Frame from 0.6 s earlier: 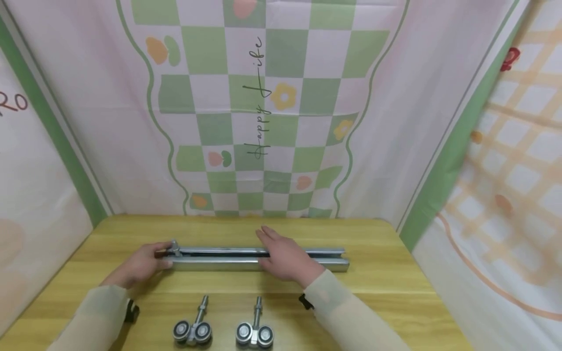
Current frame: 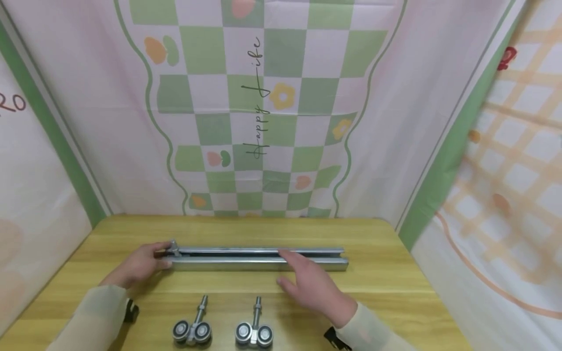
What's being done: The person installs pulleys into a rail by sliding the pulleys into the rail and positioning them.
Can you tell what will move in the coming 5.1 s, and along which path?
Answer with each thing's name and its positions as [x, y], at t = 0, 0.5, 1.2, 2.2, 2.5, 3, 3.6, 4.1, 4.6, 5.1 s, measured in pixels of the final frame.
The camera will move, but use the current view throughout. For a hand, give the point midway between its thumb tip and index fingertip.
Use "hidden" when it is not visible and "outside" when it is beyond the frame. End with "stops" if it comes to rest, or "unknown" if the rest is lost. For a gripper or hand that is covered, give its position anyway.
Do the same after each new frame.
right hand: [290, 264] [287, 278] [274, 292] [263, 302] [264, 304] [269, 308] stops

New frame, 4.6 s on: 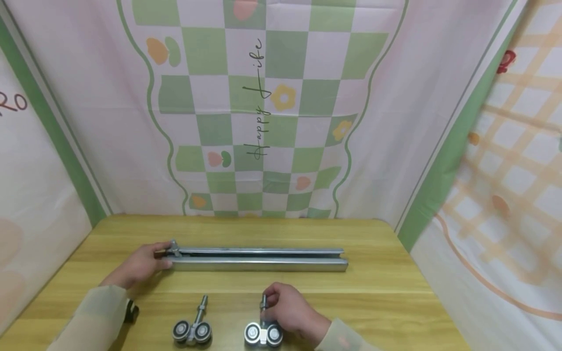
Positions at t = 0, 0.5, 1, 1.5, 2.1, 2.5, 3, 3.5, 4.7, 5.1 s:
metal four-wheel pulley with bolt: [263, 329] [265, 331] [268, 328] [278, 317] [282, 320] [282, 323] [282, 325] [283, 326] [285, 326] [288, 327]
right hand: [273, 308] [272, 307] [276, 303] [286, 293] [294, 303] [296, 307] [298, 311] [299, 315] [296, 317] [302, 312]

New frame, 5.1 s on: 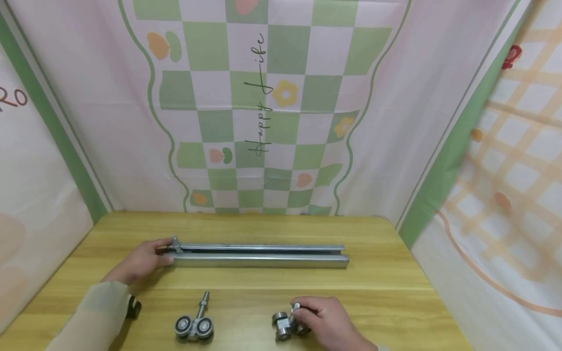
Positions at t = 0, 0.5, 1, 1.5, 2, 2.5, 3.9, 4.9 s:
metal four-wheel pulley with bolt: [289, 323] [303, 314] [322, 303] [337, 295] [353, 286] [368, 279] [368, 260] [354, 256]
right hand: [303, 308] [318, 297] [339, 286] [355, 278] [374, 269] [389, 262] [386, 243] [370, 239]

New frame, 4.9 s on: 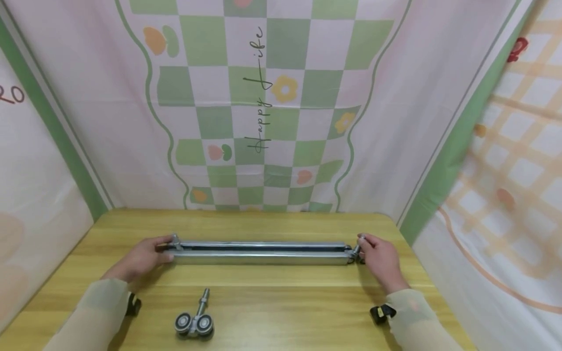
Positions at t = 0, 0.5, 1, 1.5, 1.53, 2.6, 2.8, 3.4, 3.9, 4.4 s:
metal four-wheel pulley with bolt: [355, 253] [355, 252] [355, 252] [350, 251] [350, 251] [343, 250] [342, 250] [326, 248] [311, 247] [297, 247]
right hand: [371, 236] [371, 236] [371, 236] [363, 237] [363, 237] [357, 237] [356, 237] [340, 237] [323, 236] [308, 236]

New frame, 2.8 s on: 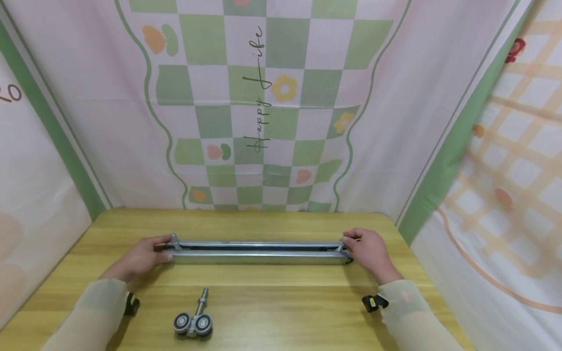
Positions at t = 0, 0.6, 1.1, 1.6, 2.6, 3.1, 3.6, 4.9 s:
metal four-wheel pulley with bolt: [341, 250] [325, 248] [310, 246] [296, 247] [270, 247] [263, 246] [260, 246] [260, 243]
right hand: [355, 236] [339, 237] [322, 236] [307, 235] [281, 236] [273, 236] [270, 236] [257, 226]

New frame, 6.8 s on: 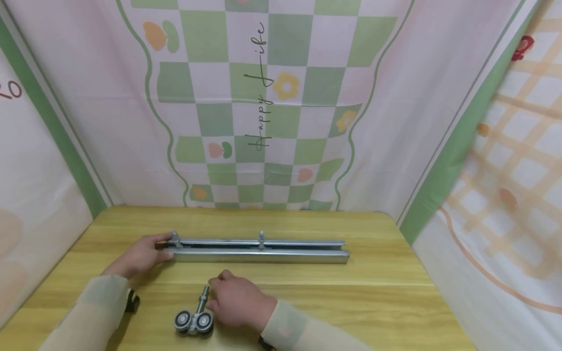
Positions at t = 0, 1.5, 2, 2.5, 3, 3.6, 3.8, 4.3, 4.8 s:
metal four-wheel pulley with bolt: [196, 316] [195, 316] [194, 318] [193, 318] [193, 322] [203, 321] [213, 318] [239, 312] [267, 306]
right hand: [220, 296] [210, 292] [212, 295] [210, 297] [208, 299] [217, 297] [223, 297] [250, 293] [279, 293]

